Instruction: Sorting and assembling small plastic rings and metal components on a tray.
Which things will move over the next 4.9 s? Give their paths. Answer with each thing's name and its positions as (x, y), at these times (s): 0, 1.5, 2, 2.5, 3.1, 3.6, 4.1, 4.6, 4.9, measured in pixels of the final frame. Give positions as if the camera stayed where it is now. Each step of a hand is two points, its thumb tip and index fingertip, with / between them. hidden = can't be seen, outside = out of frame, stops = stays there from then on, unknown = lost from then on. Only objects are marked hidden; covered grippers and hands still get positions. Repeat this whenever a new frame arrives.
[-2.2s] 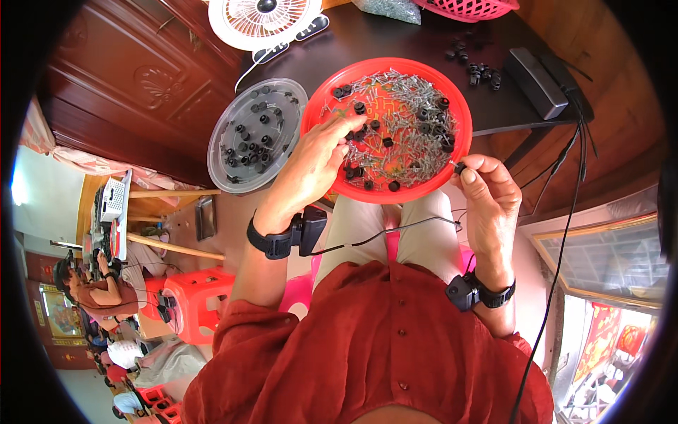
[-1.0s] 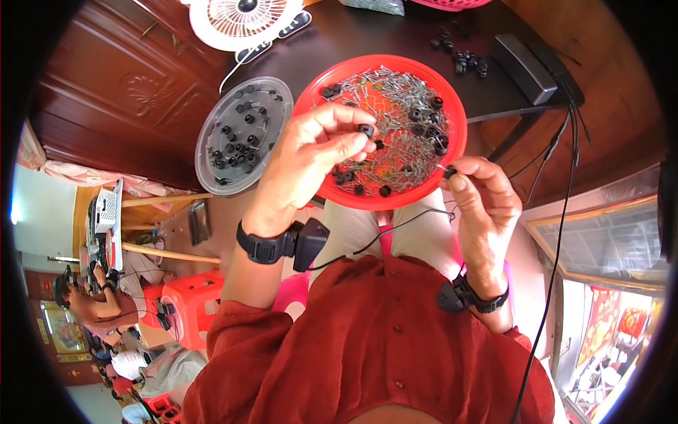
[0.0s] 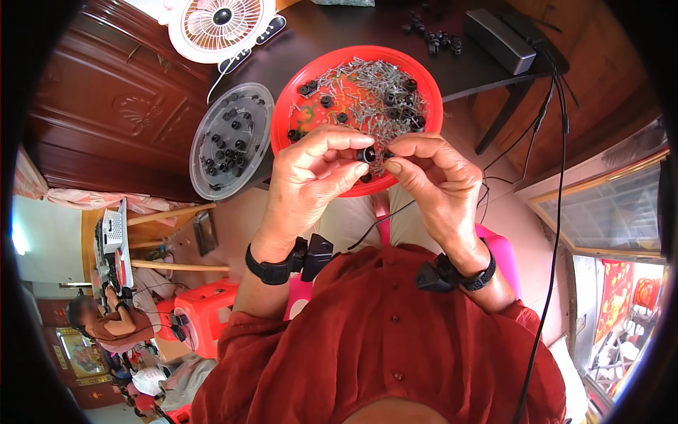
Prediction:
black plastic insert with metal pins: (388, 155) (370, 152) (373, 149) (374, 151) (371, 148) (368, 152) (371, 156) stops
left hand: (359, 168)/(366, 140) (356, 152)/(360, 135) (364, 162)/(362, 139) (369, 161)/(368, 139) (365, 156)/(360, 134) (363, 161)/(358, 141) (364, 164)/(364, 138) (361, 164)/(361, 138) (364, 171)/(359, 137)
right hand: (394, 163)/(395, 148) (382, 148)/(376, 141) (383, 151)/(382, 136) (385, 152)/(382, 138) (384, 146)/(382, 137) (379, 148)/(375, 142) (383, 150)/(370, 143) (383, 154)/(376, 145) (386, 152)/(378, 142)

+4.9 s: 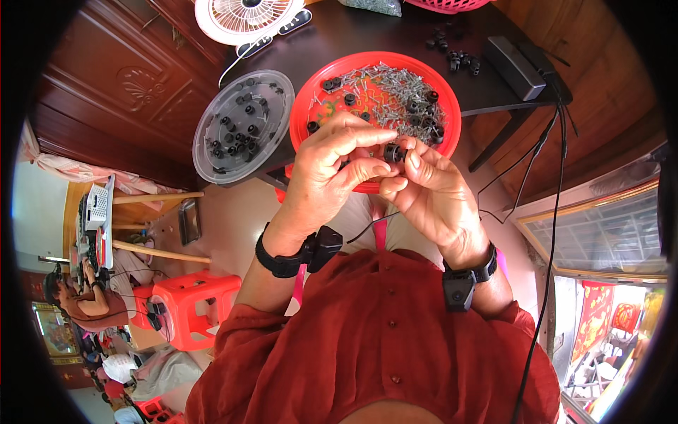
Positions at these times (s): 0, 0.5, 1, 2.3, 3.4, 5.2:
black plastic ring: (393, 154) (386, 158) (391, 162) (388, 173) (390, 163) (379, 156)
black plastic insert with metal pins: (402, 155) (395, 159) (398, 163) (397, 174) (398, 162) (393, 159)
left hand: (388, 169)/(391, 136) (386, 166)/(394, 142) (386, 169)/(390, 149) (390, 184)/(386, 160) (384, 173)/(388, 154) (376, 166)/(379, 142)
right hand: (413, 153)/(407, 143) (410, 155)/(406, 149) (409, 159)/(409, 155) (410, 173)/(408, 160) (399, 172)/(408, 162) (395, 174)/(399, 157)

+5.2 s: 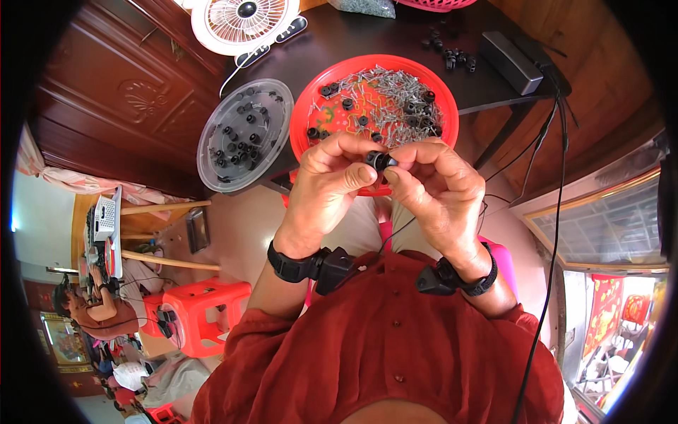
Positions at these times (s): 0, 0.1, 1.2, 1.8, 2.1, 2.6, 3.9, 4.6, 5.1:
black plastic ring: (376, 160) (376, 158) (376, 155) (371, 147) (376, 145) (373, 147) (374, 151) stops
left hand: (373, 170)/(376, 147) (368, 168)/(374, 145) (369, 165)/(374, 141) (357, 152)/(370, 132) (364, 148)/(378, 132) (365, 152)/(375, 136) (362, 153)/(373, 137) (365, 157)/(372, 141) (370, 160)/(375, 145)
right hand: (392, 177)/(395, 160) (394, 176)/(399, 158) (395, 172)/(397, 157) (396, 152)/(392, 149) (401, 151)/(395, 147) (401, 152)/(396, 149) (393, 153)/(391, 151) (396, 151)/(380, 149) (400, 154)/(388, 164)

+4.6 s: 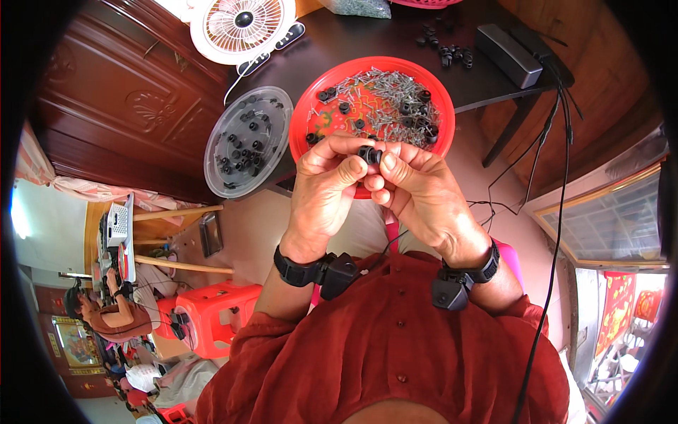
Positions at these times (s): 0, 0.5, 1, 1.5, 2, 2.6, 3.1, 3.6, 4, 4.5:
black plastic ring: (367, 155) (369, 157) (370, 160) (373, 163) (381, 172) (380, 165) (387, 166) (384, 165) (384, 159) (369, 170)
black plastic insert with metal pins: (377, 157) (378, 158) (379, 162) (383, 166) (390, 174) (391, 172) (398, 166) (400, 166) (411, 161) (405, 165)
left hand: (357, 160)/(363, 144) (362, 163)/(366, 148) (368, 166)/(371, 152) (368, 169)/(372, 155) (378, 176)/(379, 164) (383, 180)/(386, 150) (388, 180)/(391, 147) (381, 175)/(388, 149) (382, 170)/(386, 148) (388, 167)/(388, 163)
right hand: (388, 153)/(372, 151) (390, 155)/(379, 166) (385, 159)/(379, 167) (391, 162)/(375, 167) (402, 166)/(385, 176) (403, 169)/(396, 162) (404, 175)/(403, 161) (404, 179)/(405, 159) (416, 176)/(412, 153) (410, 180)/(408, 157)

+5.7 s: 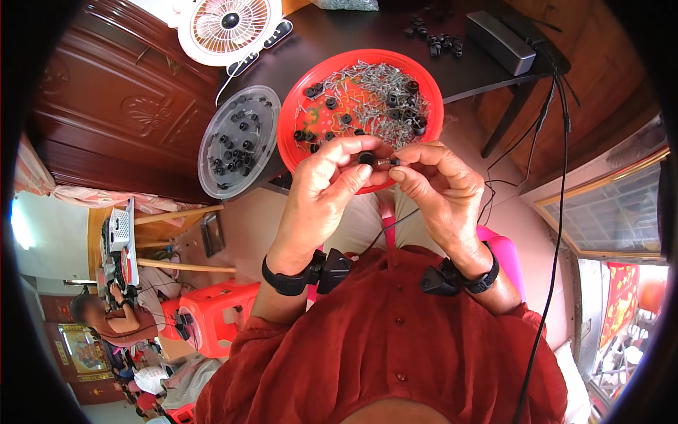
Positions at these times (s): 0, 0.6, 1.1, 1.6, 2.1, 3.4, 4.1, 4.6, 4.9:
black plastic ring: (366, 159) (373, 162) (373, 163) (372, 165) (376, 166) (374, 168) (379, 172) (383, 178) (384, 181)
black plastic insert with metal pins: (394, 162) (390, 164) (385, 166) (380, 168) (386, 167) (383, 170) (387, 174) (391, 180) (391, 182)
left hand: (367, 166)/(376, 139) (372, 173)/(375, 141) (363, 168)/(370, 144) (366, 171)/(371, 148) (368, 174)/(370, 150) (373, 177)/(368, 144) (381, 182)/(370, 150) (382, 187)/(369, 159) (384, 190)/(372, 164)
right hand: (400, 173)/(401, 156) (395, 174)/(397, 159) (391, 172)/(392, 162) (387, 175)/(388, 165) (392, 170)/(392, 159) (397, 170)/(393, 155) (402, 177)/(404, 169) stops

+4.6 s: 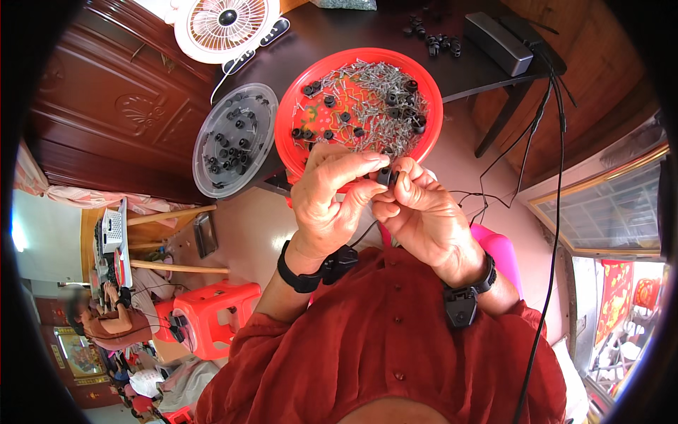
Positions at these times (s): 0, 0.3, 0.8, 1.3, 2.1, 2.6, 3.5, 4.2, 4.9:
black plastic ring: (385, 176) (386, 179) (377, 189) (378, 188) (380, 198) (374, 195) (375, 200) (372, 192) (367, 189)
black plastic insert with metal pins: (393, 178) (393, 180) (385, 190) (385, 188) (387, 199) (384, 197) (383, 201) (382, 189) (380, 191)
left hand: (383, 185)/(371, 157) (385, 188)/(375, 161) (378, 193)/(379, 174) (380, 195)/(374, 179) (381, 204)/(375, 189) (384, 208)/(373, 181) (387, 215)/(378, 186) (372, 198)/(372, 179) (370, 201)/(367, 175)
right hand: (406, 173)/(406, 173) (404, 176)/(403, 171) (394, 185)/(396, 176) (397, 186)/(395, 181) (395, 196)/(397, 189) (401, 190)/(388, 175) (392, 194)/(386, 175) (387, 199)/(389, 182) (385, 203)/(388, 188)

